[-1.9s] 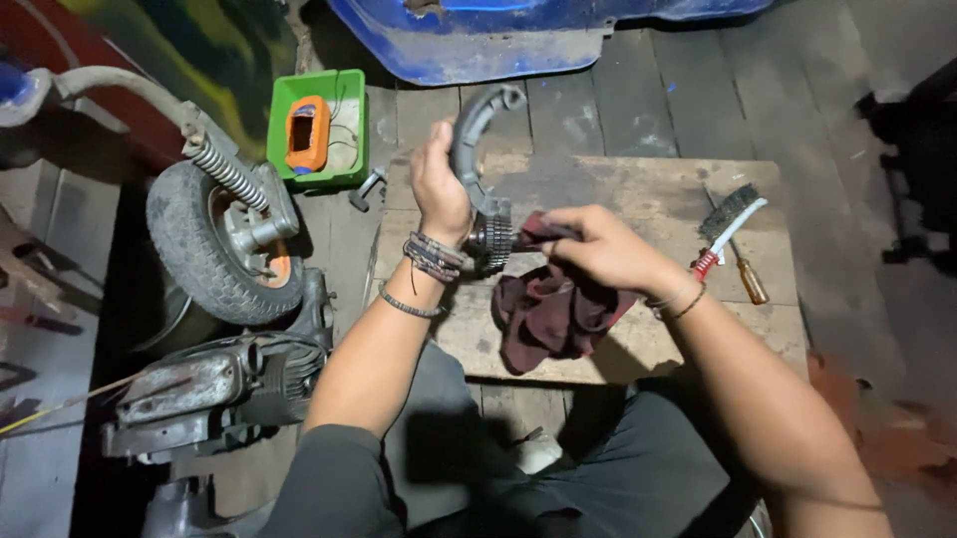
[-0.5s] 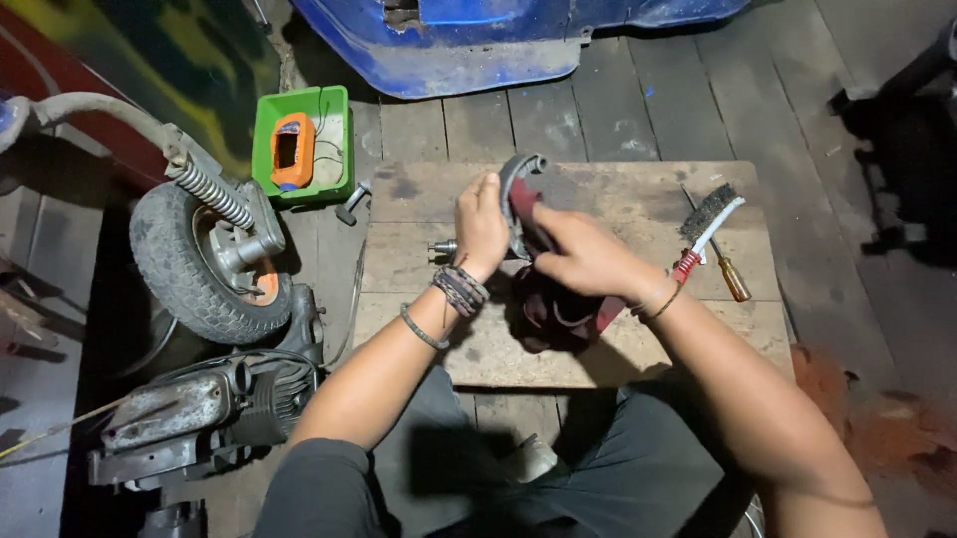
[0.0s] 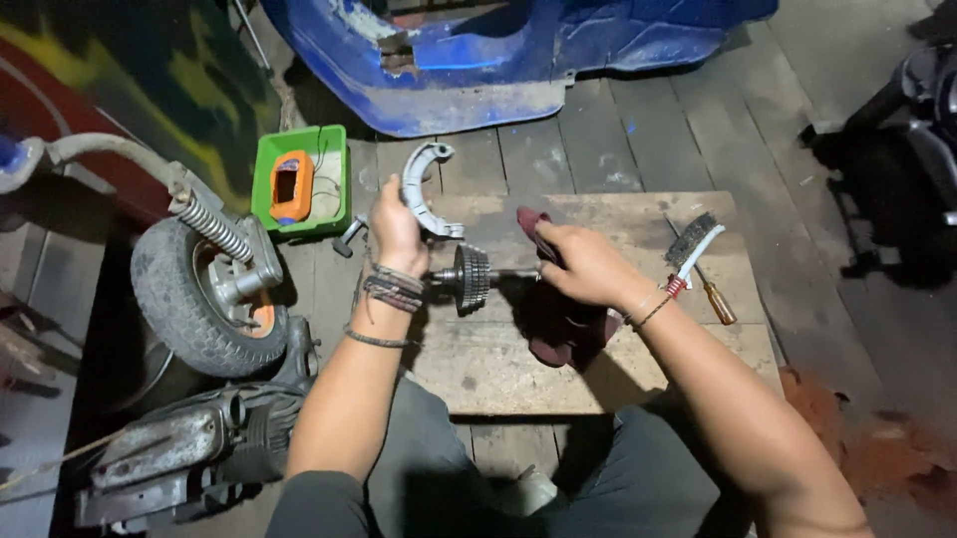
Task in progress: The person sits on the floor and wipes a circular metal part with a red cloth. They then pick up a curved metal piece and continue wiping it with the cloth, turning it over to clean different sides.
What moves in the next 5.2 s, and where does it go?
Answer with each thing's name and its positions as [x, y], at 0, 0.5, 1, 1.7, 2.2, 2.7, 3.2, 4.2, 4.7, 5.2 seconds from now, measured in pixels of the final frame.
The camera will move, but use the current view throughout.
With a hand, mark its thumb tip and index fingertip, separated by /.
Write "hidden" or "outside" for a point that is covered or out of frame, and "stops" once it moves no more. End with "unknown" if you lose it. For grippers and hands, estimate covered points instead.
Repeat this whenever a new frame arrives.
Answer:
curved gray metal brake shoe: [413, 190] [489, 213] [538, 176] [491, 201] [493, 206] [495, 209] [498, 231] [486, 195] [494, 206] [501, 204]
dark red cloth: [562, 314] [552, 303] [556, 284] [548, 325] [549, 324] [539, 333] [550, 315] [549, 311] [554, 311] [548, 321]
left hand: [396, 180]/[413, 194] [476, 190]/[498, 205] [507, 194]/[528, 209] [468, 194]/[503, 215] [468, 196]/[491, 227] [477, 195]/[501, 218] [489, 213]/[503, 229] [457, 188]/[475, 214] [476, 197]/[489, 224] [481, 205]/[497, 226]
right hand: [541, 271]/[531, 237] [521, 263]/[519, 236] [584, 182]/[569, 191] [517, 282]/[509, 249] [517, 289]/[501, 253] [512, 292]/[496, 260] [527, 286]/[506, 257] [533, 255]/[533, 219] [524, 265]/[511, 231] [512, 281]/[498, 250]

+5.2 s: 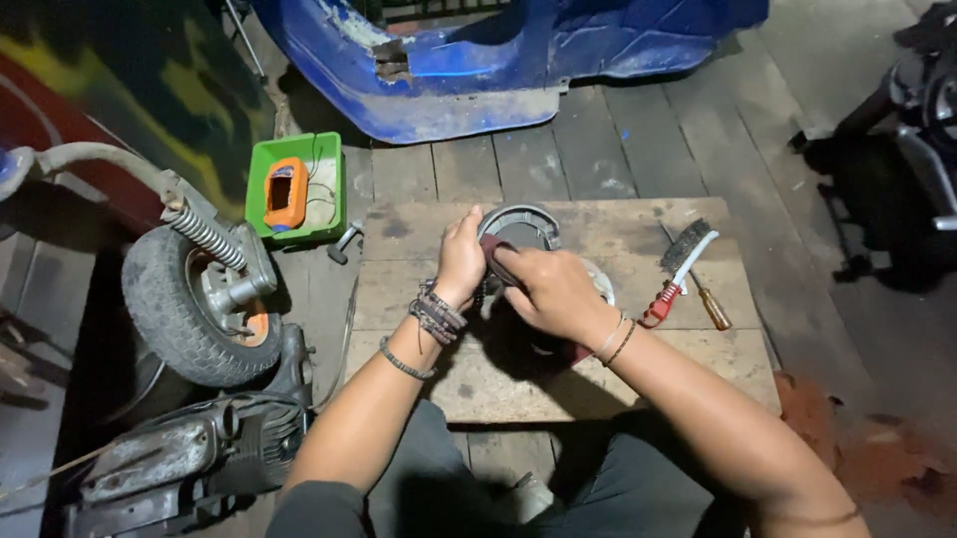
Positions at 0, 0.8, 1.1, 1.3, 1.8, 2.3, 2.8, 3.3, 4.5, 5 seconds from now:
dark red cloth: [547, 332] [550, 325] [554, 318] [536, 332] [522, 328] [533, 334] [544, 320] [526, 329] [554, 306] [553, 322]
left hand: [480, 216]/[495, 236] [489, 210]/[505, 240] [487, 212]/[502, 236] [479, 211]/[496, 233] [479, 215]/[497, 236] [482, 205]/[504, 220] [483, 214]/[504, 225] [474, 211]/[495, 234] [483, 222]/[504, 237] [489, 227]/[509, 219]
right hand: [511, 292]/[497, 261] [523, 278]/[507, 250] [536, 267]/[520, 243] [511, 292]/[497, 263] [513, 287]/[498, 259] [515, 295]/[496, 269] [531, 278]/[517, 252] [519, 280]/[504, 255] [549, 252]/[538, 229] [522, 274]/[515, 246]

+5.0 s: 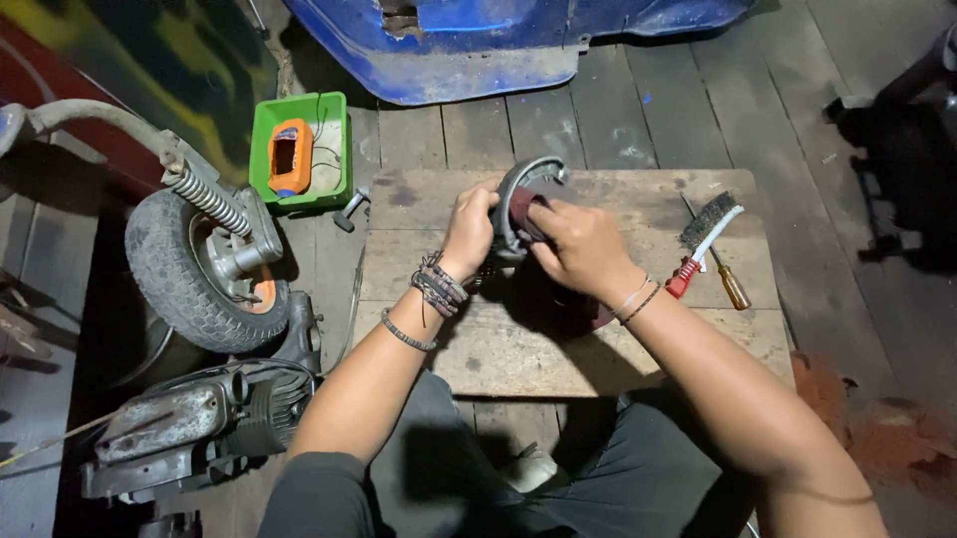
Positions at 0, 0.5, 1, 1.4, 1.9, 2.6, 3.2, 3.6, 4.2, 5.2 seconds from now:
left hand: [501, 194]/[522, 186] [500, 187]/[517, 218] [485, 186]/[504, 195] [499, 186]/[515, 209] [490, 190]/[507, 199] [492, 185]/[512, 207] [483, 170]/[495, 195] [486, 179]/[502, 203] [502, 197]/[518, 209] [500, 187]/[518, 207]
right hand: [535, 245]/[528, 215] [554, 231]/[545, 208] [525, 257]/[513, 233] [545, 240]/[535, 223] [526, 268]/[513, 240] [531, 255]/[517, 231] [569, 223]/[559, 209] [519, 277]/[502, 247] [536, 252]/[533, 231] [544, 247]/[533, 216]

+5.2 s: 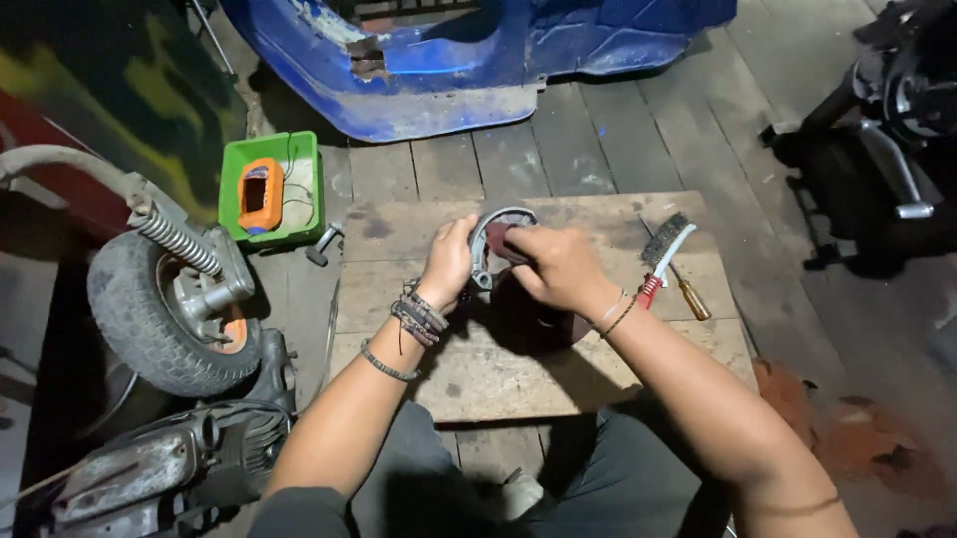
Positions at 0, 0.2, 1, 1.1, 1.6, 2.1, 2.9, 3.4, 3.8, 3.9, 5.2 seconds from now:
curved gray metal brake shoe: [480, 229] [480, 224] [477, 225] [477, 226] [478, 224] [477, 215] [465, 211] [453, 204] [458, 201] [448, 199] [435, 193]
dark red cloth: [538, 311] [536, 306] [535, 303] [542, 312] [535, 312] [530, 321] [525, 316] [518, 334] [518, 329] [512, 342] [515, 334]
left hand: [471, 214]/[489, 233] [472, 213]/[486, 234] [466, 212]/[484, 238] [464, 213]/[481, 236] [467, 213]/[485, 223] [463, 203]/[481, 224] [445, 202]/[463, 222] [434, 204]/[454, 220] [446, 207]/[463, 225] [428, 200]/[451, 224] [412, 195]/[438, 216]
right hand: [516, 269]/[503, 241] [520, 259]/[506, 231] [522, 255]/[510, 228] [512, 264]/[500, 236] [507, 272]/[494, 243] [501, 281]/[487, 253] [506, 268]/[496, 262] [491, 302]/[475, 274] [491, 300]/[489, 274] [488, 303]/[489, 281] [485, 300]/[481, 283]

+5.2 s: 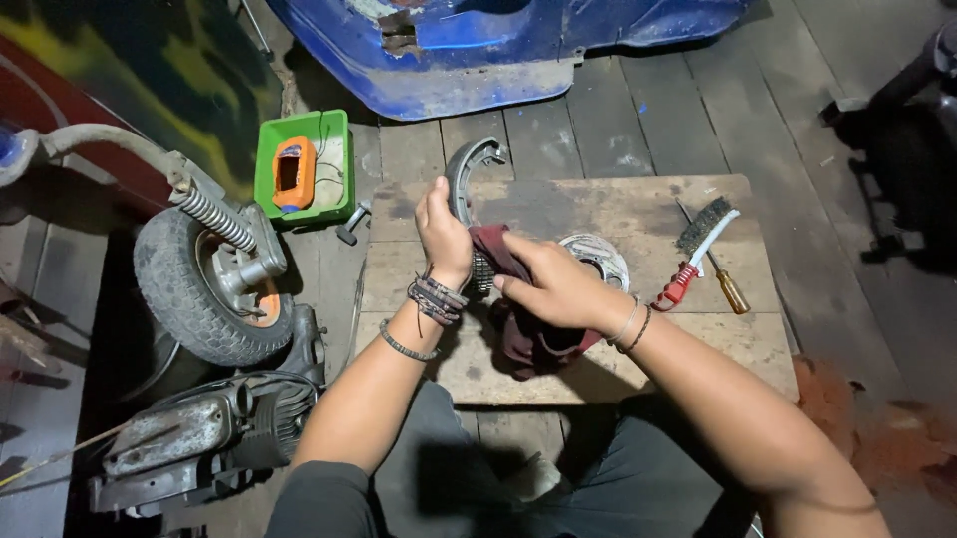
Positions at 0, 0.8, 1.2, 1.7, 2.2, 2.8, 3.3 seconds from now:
curved gray metal brake shoe: [456, 176] [409, 161] [470, 186] [411, 166] [470, 188] [457, 184] [466, 184]
left hand: [433, 178]/[459, 200] [387, 166]/[416, 181] [445, 194]/[462, 188] [391, 171]/[423, 187] [454, 197]/[467, 192] [440, 184]/[464, 203] [458, 207]/[448, 184]
right hand: [503, 287]/[500, 269] [500, 292]/[501, 259] [504, 288]/[508, 244] [495, 308]/[492, 270] [503, 290]/[504, 253] [497, 300]/[495, 266] [490, 299]/[502, 277]

